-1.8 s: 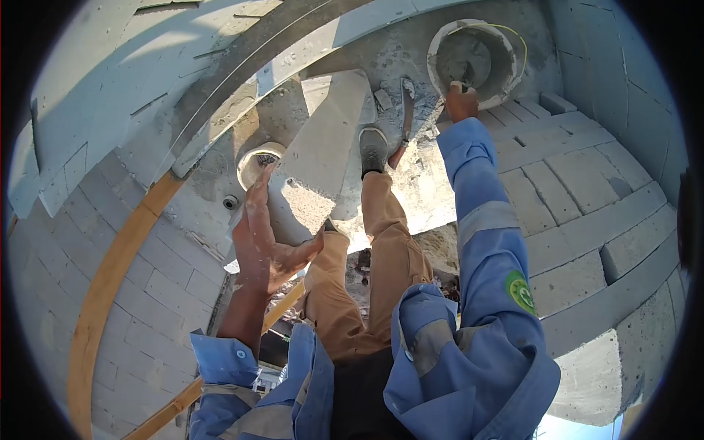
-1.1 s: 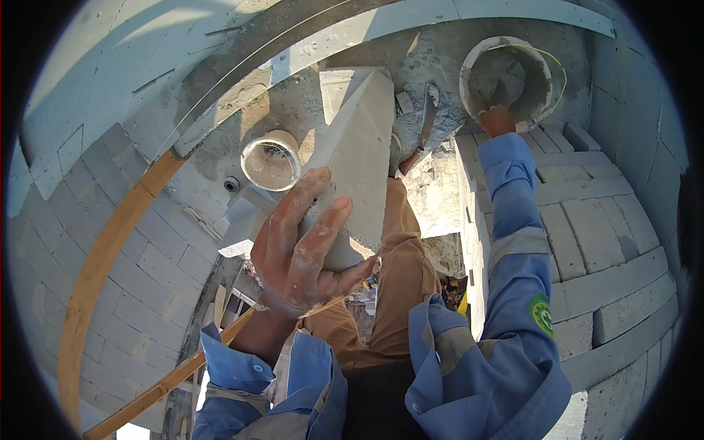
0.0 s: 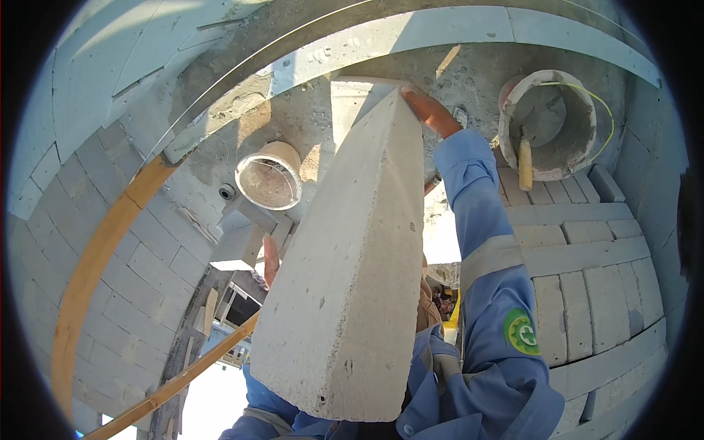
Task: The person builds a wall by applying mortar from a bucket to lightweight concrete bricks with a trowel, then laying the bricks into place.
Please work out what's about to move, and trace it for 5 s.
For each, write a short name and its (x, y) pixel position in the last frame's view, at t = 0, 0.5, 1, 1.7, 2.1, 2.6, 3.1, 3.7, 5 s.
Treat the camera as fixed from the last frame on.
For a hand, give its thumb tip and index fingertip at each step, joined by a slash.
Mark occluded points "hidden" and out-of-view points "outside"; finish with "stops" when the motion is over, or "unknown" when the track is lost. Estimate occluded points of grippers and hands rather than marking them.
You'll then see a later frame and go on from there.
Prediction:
mortar trowel with wooden handle: (527, 141) (531, 132) (568, 146) (547, 126) (549, 162) (434, 397) (416, 340) outside (314, 439)
left hand: (251, 249)/(301, 228) (185, 301)/(233, 249) unknown
right hand: (406, 93)/(408, 98) (518, 140)/(526, 145) (549, 155)/(551, 163) (538, 131)/(534, 138) (532, 180)/(526, 175) (393, 396)/(414, 393) (395, 342)/(407, 342) outside outside

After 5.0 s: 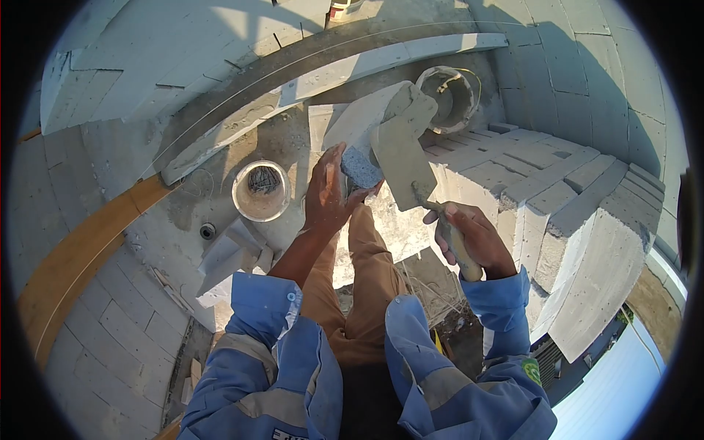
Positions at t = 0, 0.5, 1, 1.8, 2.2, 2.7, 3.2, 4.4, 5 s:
mortar trowel with wooden handle: (418, 191) (369, 236) (416, 181) (462, 191) (446, 116) (454, 106) (449, 101) (448, 100) (453, 95)
left hand: (373, 193)/(339, 145) (368, 183)/(342, 145) (373, 193)/(341, 145) (356, 199)/(319, 153) (299, 275)/(285, 268) (358, 266)/(347, 274) (372, 248)/(363, 257) (372, 231)/(362, 240) (380, 224)/(370, 232)
right hand: (451, 205)/(432, 224) (395, 258)/(390, 264) (444, 196)/(428, 215) (460, 228)/(450, 224) (431, 136)/(438, 138) (445, 120)/(447, 120) (447, 101)/(446, 105) (452, 93)/(447, 96) (451, 96)/(447, 100)

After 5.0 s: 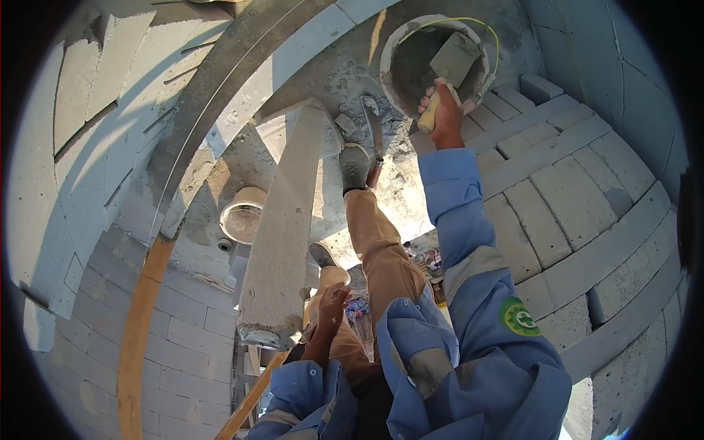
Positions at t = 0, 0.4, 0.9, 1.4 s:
mortar trowel with wooden handle: (444, 77) (439, 133) (370, 371) (303, 371)
left hand: (345, 289)/(343, 285) (342, 288)/(340, 280) (300, 306)/(291, 287) (286, 336)/(234, 317)
right hand: (439, 81)/(436, 86) (423, 165)/(422, 157) (385, 394)/(393, 378) (343, 393)/(305, 390)

